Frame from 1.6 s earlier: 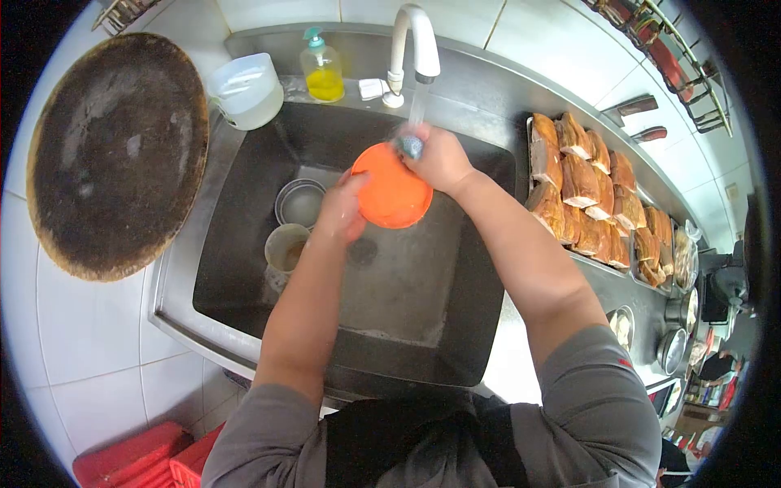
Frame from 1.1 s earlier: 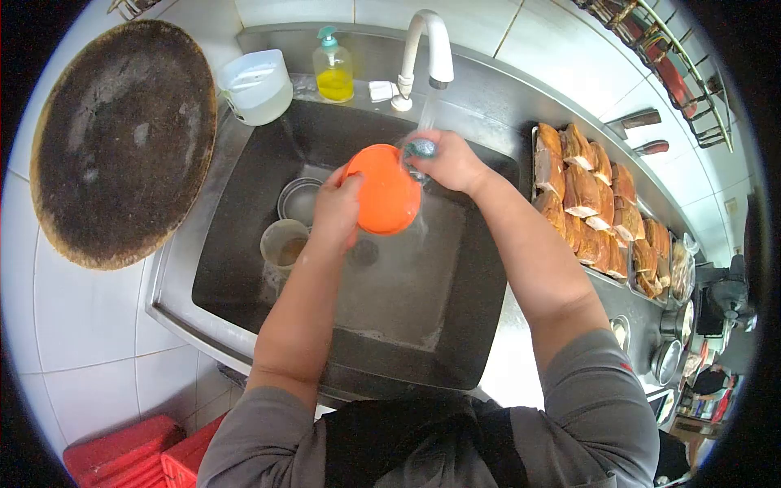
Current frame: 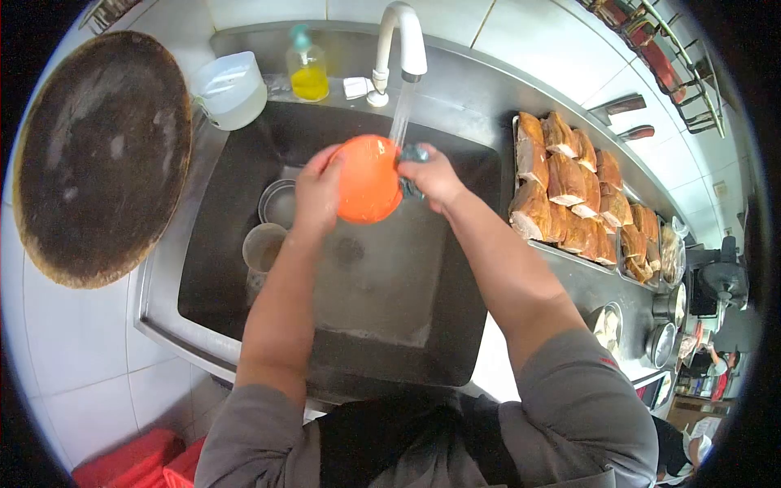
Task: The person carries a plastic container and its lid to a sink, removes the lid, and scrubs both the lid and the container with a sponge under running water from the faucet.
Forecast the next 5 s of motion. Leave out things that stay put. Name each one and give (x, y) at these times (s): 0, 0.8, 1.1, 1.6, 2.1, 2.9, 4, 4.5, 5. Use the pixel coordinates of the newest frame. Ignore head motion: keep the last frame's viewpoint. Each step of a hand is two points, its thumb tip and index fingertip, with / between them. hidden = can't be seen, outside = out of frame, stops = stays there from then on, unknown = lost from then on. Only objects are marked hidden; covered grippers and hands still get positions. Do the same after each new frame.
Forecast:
round orange lid: (366, 179) (365, 176) (370, 177) (361, 145) (364, 155) (384, 157) (341, 179) (367, 261) (382, 230)
blue-green scrubbing sponge: (412, 166) (416, 174) (399, 133) (397, 180) (410, 157) (421, 180) (361, 161) (370, 237) (397, 249)
left hand: (343, 158)/(350, 152) (331, 162)/(336, 155) (349, 143)/(355, 143) (327, 122)/(335, 120) (334, 132)/(344, 134) (374, 140)/(383, 140) (316, 168)/(321, 155) (335, 230)/(346, 217) (381, 255)/(372, 244)
right hand: (399, 164)/(405, 152) (401, 170)/(403, 166) (393, 147)/(397, 128) (389, 163)/(387, 161) (396, 152)/(397, 147) (415, 189)/(414, 166) (361, 173)/(360, 142) (382, 218)/(381, 215) (393, 209)/(398, 201)

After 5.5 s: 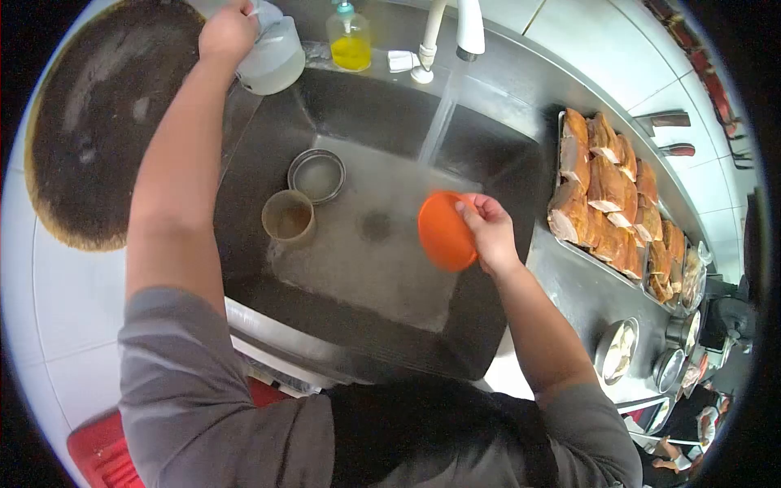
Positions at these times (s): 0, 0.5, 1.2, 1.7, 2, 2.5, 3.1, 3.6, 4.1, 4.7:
round orange lid: (449, 231) (427, 220) (369, 190) (408, 187) (393, 170) (405, 187) (426, 166) (416, 195) (409, 139) (420, 119)
blue-green scrubbing sponge: (264, 16) (311, 69) (410, 201) (372, 191) (413, 187) (411, 186) (408, 184) (437, 191) (344, 216) (224, 233)
left hand: (255, 20)/(245, 19) (268, 43)/(252, 42) (405, 207)/(396, 185) (380, 194)/(367, 178) (402, 187)/(390, 171) (360, 161)/(384, 159) (421, 177)/(418, 170) (445, 193)/(445, 172) (351, 224)/(340, 204) (227, 229)/(219, 223)
right hand: (460, 204)/(460, 198) (441, 193)/(440, 189) (417, 170)/(405, 173) (440, 173)/(435, 180) (440, 166)/(429, 170) (428, 166)/(419, 159) (431, 176)/(419, 172) (453, 174)/(422, 174) (429, 106)/(431, 118) (457, 119)/(449, 110)

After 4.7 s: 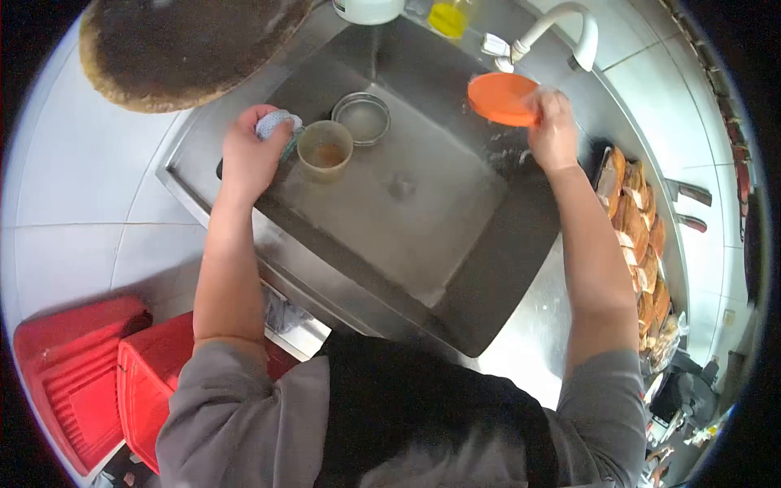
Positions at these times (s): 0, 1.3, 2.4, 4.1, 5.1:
round orange lid: (505, 99) (495, 77) (570, 189) (561, 350) (561, 350)
blue-green scrubbing sponge: (279, 127) (301, 143) (442, 156) hidden (424, 146)
clear plastic container: (325, 149) (325, 149) (325, 149) (325, 149) (387, 150)
left hand: (288, 123)/(277, 116) (310, 134)/(301, 126) (451, 151)/(445, 141) unknown
right hand: (536, 113)/(534, 102) (521, 82)/(510, 79) (580, 190)/(583, 180) unknown

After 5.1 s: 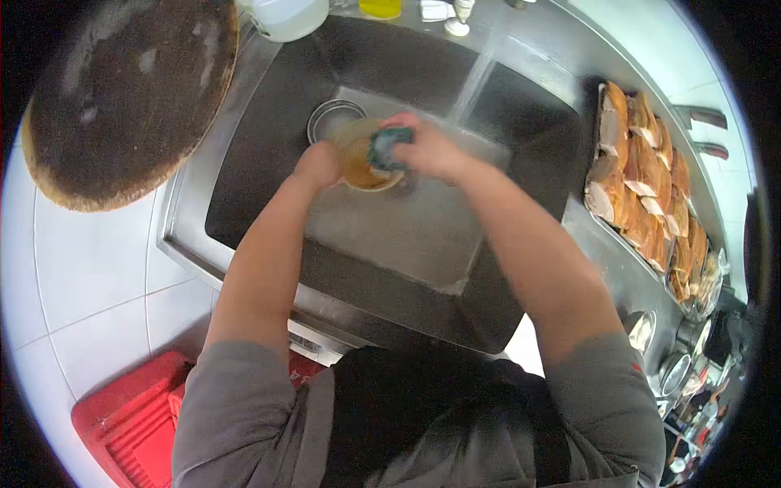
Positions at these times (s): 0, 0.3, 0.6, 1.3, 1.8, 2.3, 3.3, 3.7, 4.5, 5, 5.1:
blue-green scrubbing sponge: (389, 148) (412, 179) (432, 142) (406, 211) (416, 200) (433, 162) (462, 93) (425, 138) (383, 171) (333, 250) (309, 262)
clear plastic container: (365, 155) (419, 143) (397, 143) (401, 173) (415, 155) (418, 154) (430, 111) (432, 113) (340, 200) (290, 279) (276, 287)
left hand: (335, 166)/(334, 167) (389, 119)/(387, 119) (383, 128)/(352, 110) (358, 160)/(366, 138) (376, 153)/(372, 121) (387, 150)/(407, 111) (388, 117)/(386, 82) (396, 106)/(398, 76) (378, 153)/(354, 135) (294, 237)/(279, 208) (269, 253)/(257, 224)
right hand: (391, 148)/(391, 128) (404, 192)/(401, 170) (421, 112)/(416, 124) (411, 218)/(400, 206) (430, 201)/(418, 193) (447, 185)/(423, 169) (453, 74)/(453, 63) (422, 136)/(420, 134) (356, 186)/(352, 156) (321, 222)/(298, 222) (307, 239)/(279, 242)

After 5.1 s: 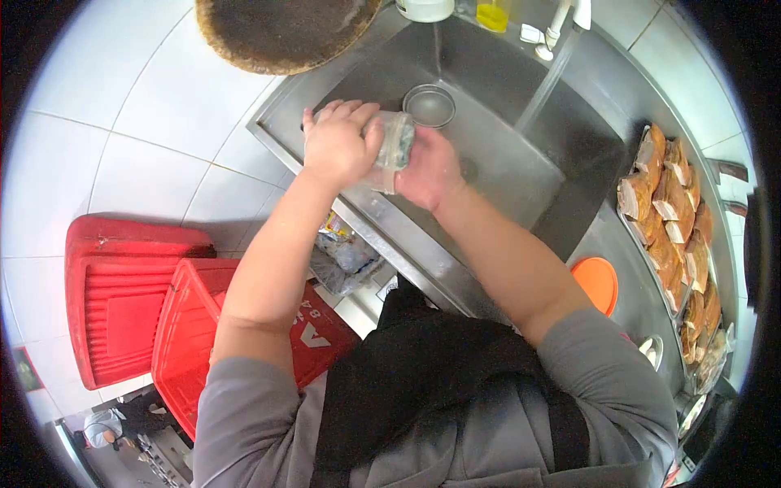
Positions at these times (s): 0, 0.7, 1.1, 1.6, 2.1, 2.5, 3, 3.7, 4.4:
blue-green scrubbing sponge: (400, 145) (363, 184) (375, 179) (374, 137) (385, 109) (382, 129) (409, 126) (450, 124) (506, 69)
clear plastic container: (369, 150) (363, 158) (356, 149) (352, 135) (355, 132) (355, 131) (355, 138) (449, 170) (513, 131)
left hand: (376, 123)/(373, 105) (349, 128)/(347, 114) (343, 113)/(332, 103) (354, 104)/(345, 94) (350, 104)/(341, 99) (349, 101)/(341, 99) (336, 107)/(343, 101) (432, 144)/(429, 118) (502, 112)/(511, 112)
right hand: (408, 126)/(385, 122) (361, 142)/(338, 145) (356, 171)/(366, 155) (365, 140)/(373, 134) (365, 118)/(365, 117) (380, 102)/(361, 105) (314, 116)/(294, 125) (442, 142)/(444, 121) (502, 78)/(495, 69)

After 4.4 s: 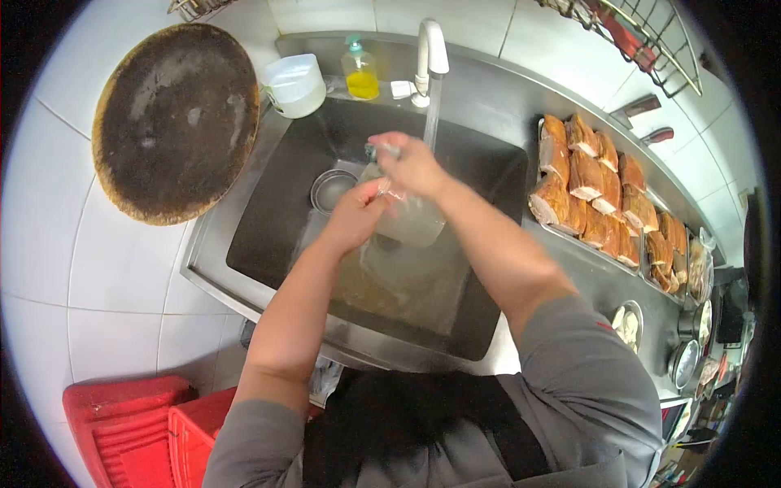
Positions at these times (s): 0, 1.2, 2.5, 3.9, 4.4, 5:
blue-green scrubbing sponge: (381, 151) (401, 144) (412, 126) (418, 146) (422, 143) (405, 171)
clear plastic container: (406, 210) (416, 186) (424, 195) (373, 157) (390, 182) (372, 179)
left hand: (389, 199)/(398, 193) (399, 179)/(408, 171) (409, 182)/(412, 181) (347, 161)/(365, 162) (334, 176)/(355, 181) (325, 177)/(347, 172)
right hand: (379, 162)/(371, 155) (402, 140)/(398, 134) (397, 109)/(394, 123) (409, 125)/(402, 126) (409, 138)/(412, 136) (414, 166)/(413, 150)

